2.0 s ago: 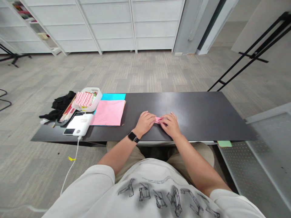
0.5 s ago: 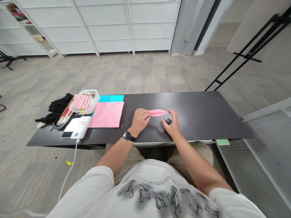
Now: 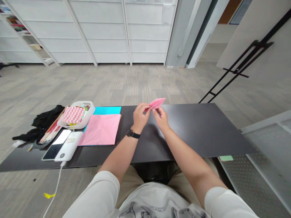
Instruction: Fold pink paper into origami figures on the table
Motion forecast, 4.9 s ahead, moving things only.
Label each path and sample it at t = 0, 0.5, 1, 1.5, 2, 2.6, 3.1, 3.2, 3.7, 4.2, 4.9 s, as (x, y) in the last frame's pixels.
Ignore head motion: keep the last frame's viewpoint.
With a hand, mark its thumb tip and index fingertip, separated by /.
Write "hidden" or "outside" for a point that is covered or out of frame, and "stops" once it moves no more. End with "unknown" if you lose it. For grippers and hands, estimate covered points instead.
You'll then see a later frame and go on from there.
folded pink origami paper: (155, 104) (154, 109) (154, 110) (153, 109) (151, 113) (150, 113) (146, 112) (145, 113) (144, 119) (148, 111) (140, 106)
left hand: (151, 108)/(150, 109) (150, 111)/(151, 112) (148, 112)/(150, 113) (151, 112)/(150, 110) (152, 113)/(152, 112) (151, 113)/(151, 112) (148, 110)/(147, 112) (147, 109)/(146, 112) (131, 102)/(133, 105) (150, 112)/(147, 115) (142, 106)/(141, 109)
right hand: (153, 110)/(151, 109) (152, 112)/(151, 111) (151, 113)/(152, 112) (152, 112)/(151, 112) (154, 113)/(151, 113) (153, 111)/(152, 113) (147, 116)/(151, 119) (146, 117)/(150, 120) (145, 122)/(151, 124) (149, 115)/(151, 117) (149, 114)/(149, 117)

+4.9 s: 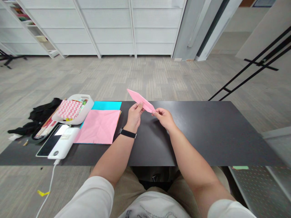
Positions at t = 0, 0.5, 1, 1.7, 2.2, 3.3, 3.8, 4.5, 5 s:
folded pink origami paper: (142, 102) (153, 98) (153, 107) (154, 111) (156, 121) stops
left hand: (143, 102)/(143, 105) (140, 101)/(129, 94) (148, 110)/(150, 109) (153, 109)/(149, 106) (152, 118)/(152, 113) (152, 122)/(156, 121) (153, 120)/(154, 120) (153, 121)/(151, 122) (153, 119)/(151, 117)
right hand: (152, 112)/(152, 115) (164, 104)/(164, 106) (160, 108)/(158, 108) (156, 109)/(156, 111) (158, 117)/(158, 114) (160, 117)/(156, 117) (156, 120)/(156, 120) stops

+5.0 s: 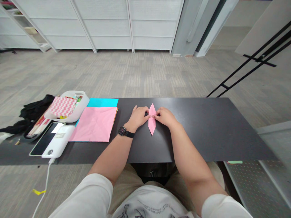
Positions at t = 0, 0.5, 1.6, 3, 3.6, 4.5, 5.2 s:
folded pink origami paper: (152, 119) (152, 119) (152, 120) (152, 119) (153, 114) (153, 111) (161, 96)
left hand: (150, 116)/(149, 115) (150, 116)/(151, 113) (150, 117)/(150, 113) (150, 116)/(149, 110) (152, 113)/(149, 110) (149, 107)/(150, 108) (151, 106)/(151, 104)
right hand: (153, 116)/(155, 118) (154, 116)/(155, 118) (153, 116)/(154, 112) (154, 113)/(153, 110) (155, 108)/(154, 108) (156, 107)/(154, 107) (161, 102)/(161, 104)

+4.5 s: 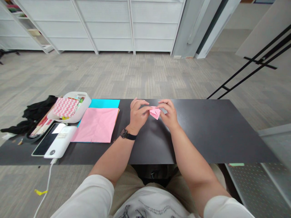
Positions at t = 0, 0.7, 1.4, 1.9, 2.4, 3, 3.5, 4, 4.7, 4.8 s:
folded pink origami paper: (155, 112) (162, 98) (152, 101) (155, 108) (155, 109) (155, 117) (155, 117) stops
left hand: (150, 108)/(152, 110) (153, 107)/(153, 106) (151, 105)/(152, 107) (153, 107)/(152, 107) (152, 109)/(148, 103) (152, 115)/(155, 116) (151, 119)/(154, 120) unknown
right hand: (157, 109)/(156, 109) (162, 104)/(163, 105) (155, 109)/(156, 105) (157, 108)/(155, 108) (157, 107)/(157, 106) (156, 113)/(158, 110) (158, 117)/(158, 112) (160, 116)/(156, 116) (156, 116)/(158, 119) (156, 115)/(158, 117)

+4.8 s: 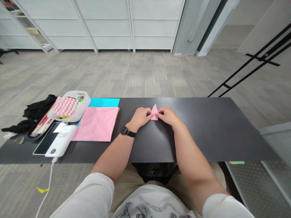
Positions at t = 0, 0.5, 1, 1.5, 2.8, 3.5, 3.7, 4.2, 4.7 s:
folded pink origami paper: (155, 113) (154, 113) (155, 114) (155, 114) (155, 114) (153, 105) (154, 102) stops
left hand: (153, 115)/(151, 116) (153, 116)/(154, 112) (153, 117)/(154, 115) (154, 117)/(154, 113) (154, 119)/(154, 112) (154, 112)/(151, 102) (152, 110)/(148, 98) (153, 108)/(149, 100) (154, 108)/(151, 101)
right hand: (156, 114)/(158, 116) (157, 114)/(157, 116) (157, 115)/(155, 109) (157, 115)/(155, 113) (156, 117)/(157, 109) (157, 108)/(157, 108) (157, 107)/(158, 107) (154, 110)/(154, 107) (156, 108)/(157, 109)

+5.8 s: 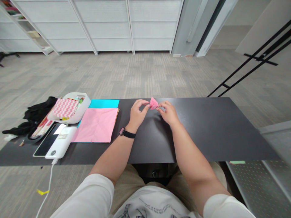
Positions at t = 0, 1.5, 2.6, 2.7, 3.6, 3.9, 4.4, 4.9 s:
folded pink origami paper: (154, 104) (153, 115) (153, 111) (153, 112) (150, 114) (151, 115) (152, 117) (150, 118)
left hand: (149, 105)/(149, 104) (150, 115)/(150, 115) (152, 112)/(150, 111) (152, 111)/(150, 107) (152, 107)/(151, 108) (154, 108)/(153, 110) (157, 112)/(155, 113) (156, 111)/(154, 113)
right hand: (156, 108)/(156, 108) (155, 114)/(155, 114) (156, 108)/(155, 110) (156, 108)/(155, 109) (152, 110)/(153, 112) (157, 105)/(155, 107) (157, 108)/(156, 102) (157, 111)/(157, 106)

